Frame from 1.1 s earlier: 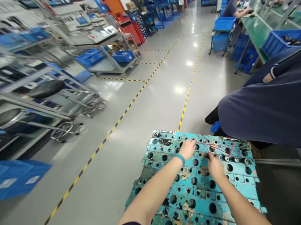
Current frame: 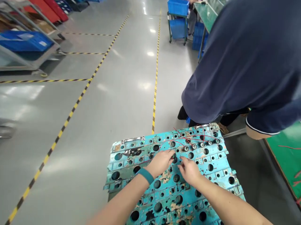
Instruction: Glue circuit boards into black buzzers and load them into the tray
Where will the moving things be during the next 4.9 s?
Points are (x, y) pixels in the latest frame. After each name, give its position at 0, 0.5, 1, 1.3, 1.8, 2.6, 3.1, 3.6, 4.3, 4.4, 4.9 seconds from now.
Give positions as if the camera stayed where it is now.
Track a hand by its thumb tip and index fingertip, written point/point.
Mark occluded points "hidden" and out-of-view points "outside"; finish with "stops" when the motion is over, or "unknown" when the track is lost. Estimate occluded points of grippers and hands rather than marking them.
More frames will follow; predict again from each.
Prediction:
black buzzer with red wires: (174, 158) (176, 151) (174, 158) (176, 153) (177, 152) (176, 151) hidden hidden hidden hidden hidden
left hand: (171, 159)/(174, 156) (180, 153)/(178, 151) (179, 152)/(173, 159) (168, 152)/(166, 151) (165, 146)/(165, 148) (181, 153)/(180, 149) (187, 141)/(185, 147) (195, 141)/(190, 143) (189, 137)/(190, 136) (188, 137)/(188, 138) (182, 142)/(183, 141)
right hand: (180, 166)/(180, 158) (187, 168)/(186, 160) (175, 161)/(176, 155) (176, 155)/(179, 152) (177, 154)/(178, 149) (188, 153)/(188, 145) (190, 152)/(188, 147) (197, 151)/(196, 143) (194, 151)/(194, 146) (194, 151)/(194, 145) (197, 151)/(196, 144)

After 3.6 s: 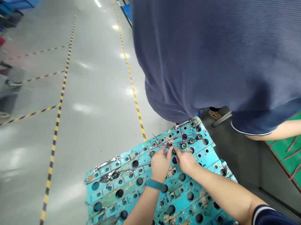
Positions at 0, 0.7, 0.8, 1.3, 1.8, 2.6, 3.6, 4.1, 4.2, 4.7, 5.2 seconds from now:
left hand: (169, 147)/(167, 150) (163, 144)/(166, 142) (162, 144)/(164, 145) (159, 151)/(162, 148) (176, 137)/(185, 132) (171, 144)/(177, 139) (168, 145)/(169, 144) (186, 143)/(183, 142) (186, 143)/(184, 143) (128, 162)/(129, 157) (131, 173)/(138, 167)
right hand: (177, 156)/(175, 147) (175, 156)/(175, 150) (176, 156)/(175, 149) (178, 155)/(176, 148) (186, 151)/(186, 142) (176, 152)/(177, 145) (185, 148)/(185, 143) (189, 144)/(190, 140) (188, 144)/(191, 140) (172, 142)/(172, 138) (151, 151)/(154, 149)

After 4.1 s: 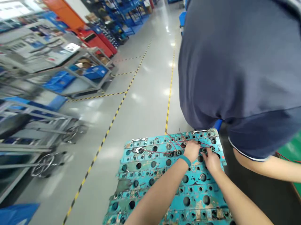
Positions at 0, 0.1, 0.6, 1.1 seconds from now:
left hand: (201, 149)/(199, 148) (201, 149)/(199, 149) (157, 146)/(158, 142) (156, 154)/(160, 153)
right hand: (203, 152)/(205, 149) (203, 152)/(206, 149) (190, 144)/(192, 141) (173, 145)/(175, 144)

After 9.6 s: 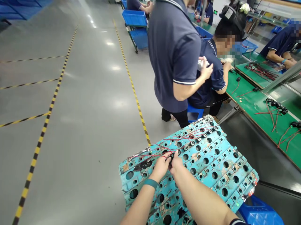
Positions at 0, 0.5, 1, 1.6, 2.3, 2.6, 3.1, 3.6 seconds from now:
left hand: (174, 156)/(173, 153) (168, 156)/(169, 154) (164, 158)/(167, 155) (158, 162)/(162, 158) (161, 162)/(164, 158) (161, 161)/(162, 159) (155, 161)/(158, 162) (156, 161)/(156, 166)

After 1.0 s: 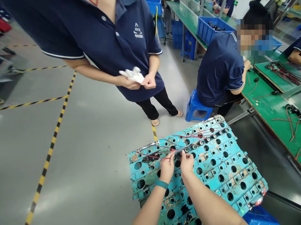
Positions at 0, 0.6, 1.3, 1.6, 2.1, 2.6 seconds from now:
left hand: (173, 154)/(176, 152) (167, 157)/(170, 154) (170, 158)/(172, 154) (169, 157)/(170, 154) (164, 156)/(166, 157) (166, 157)/(165, 161)

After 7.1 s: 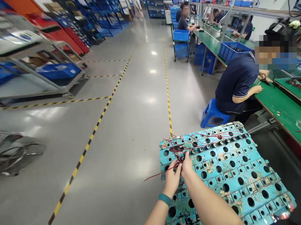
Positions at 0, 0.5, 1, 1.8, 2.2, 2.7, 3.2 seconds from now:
left hand: (180, 164)/(178, 159) (178, 160)/(180, 159) (180, 157)/(181, 158) (171, 158)/(172, 160) (170, 158)/(171, 159) (169, 154)/(169, 153) (169, 151)/(172, 149)

